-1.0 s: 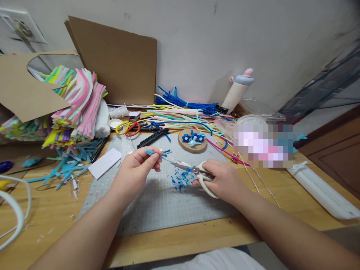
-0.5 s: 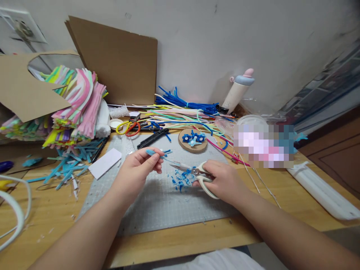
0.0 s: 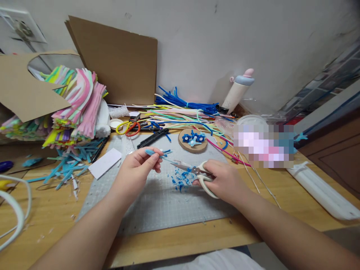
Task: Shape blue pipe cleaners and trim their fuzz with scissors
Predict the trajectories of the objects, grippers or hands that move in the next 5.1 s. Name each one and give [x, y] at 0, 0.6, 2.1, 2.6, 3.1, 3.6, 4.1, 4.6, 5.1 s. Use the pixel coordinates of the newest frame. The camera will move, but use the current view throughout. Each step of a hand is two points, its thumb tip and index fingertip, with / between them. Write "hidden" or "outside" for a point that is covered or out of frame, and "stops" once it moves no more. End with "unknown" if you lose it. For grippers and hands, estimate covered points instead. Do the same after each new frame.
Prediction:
single light blue pipe cleaner: [157, 155] [157, 155] [157, 161] [163, 171] [159, 170] [159, 168] stops
left hand: [160, 153]/[163, 154] [162, 154]/[163, 155] [168, 163]/[166, 163] [173, 169]/[170, 177] [169, 168]/[171, 170] [164, 166]/[166, 168] [165, 168]/[166, 173] stops
right hand: [199, 178]/[206, 178] [198, 179]/[206, 179] [195, 181]/[209, 182] [194, 188]/[204, 188] [198, 180]/[204, 178] [198, 178]/[208, 177] [199, 180]/[209, 179] stops

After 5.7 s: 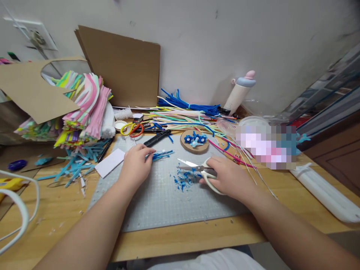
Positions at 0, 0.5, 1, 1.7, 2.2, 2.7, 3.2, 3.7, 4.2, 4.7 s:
white-handled scissors: [203, 170] [210, 175] [221, 179] [237, 200] [248, 180] [246, 180] [232, 178] [228, 176] [229, 171] [230, 170]
left hand: [154, 153]/[156, 151] [209, 201]/[208, 173] [202, 198]/[197, 171] [211, 203]/[212, 174] outside/[229, 235] [210, 259]/[217, 216] [214, 264]/[220, 217] [200, 233]/[205, 197] [187, 200]/[171, 171] [189, 168]/[180, 152]
right hand: [201, 180]/[209, 173] [207, 182]/[213, 177] [223, 188]/[229, 182] [228, 179]/[233, 217] [251, 183]/[234, 188] [242, 184]/[232, 187] [231, 183]/[230, 184] [231, 182]/[231, 181] [231, 177]/[234, 173] [233, 173]/[233, 171]

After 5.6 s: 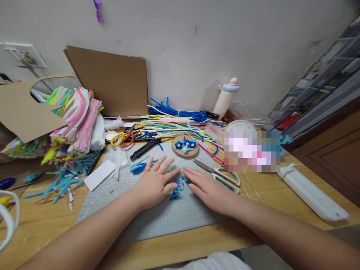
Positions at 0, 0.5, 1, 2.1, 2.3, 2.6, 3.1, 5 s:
pile of blue fuzz clippings: [178, 187] [176, 192] [179, 196] [178, 197] [178, 196] [178, 198] [179, 197] hidden
left hand: [177, 185]/[181, 170] [164, 210]/[157, 184] [158, 189]/[155, 171] [181, 201]/[163, 163] [180, 197]/[161, 162] [181, 209]/[169, 169] [181, 204]/[187, 207] unknown
right hand: [191, 185]/[181, 172] [169, 176]/[159, 172] [195, 169]/[184, 167] [176, 177]/[156, 188] [177, 182]/[157, 191] [190, 163]/[171, 170] [197, 159]/[184, 162] [264, 166]/[259, 159]

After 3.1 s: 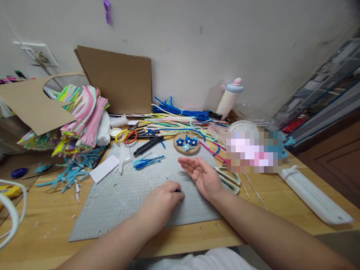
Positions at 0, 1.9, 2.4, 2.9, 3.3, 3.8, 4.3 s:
white-handled scissors: [225, 178] [225, 178] [225, 178] [225, 178] [225, 178] [225, 178] [215, 174]
right hand: [198, 156]/[185, 159] [266, 167]/[261, 160] [268, 163]/[264, 159] unknown

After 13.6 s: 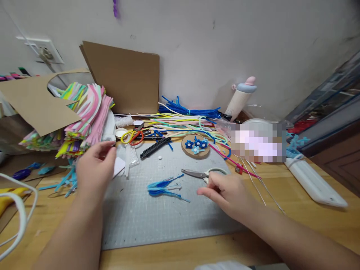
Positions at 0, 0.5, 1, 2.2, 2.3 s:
right hand: [200, 188]/[213, 194] [201, 182]/[206, 192] [204, 185]/[204, 189] [225, 161]/[219, 161] [235, 162]/[231, 165]

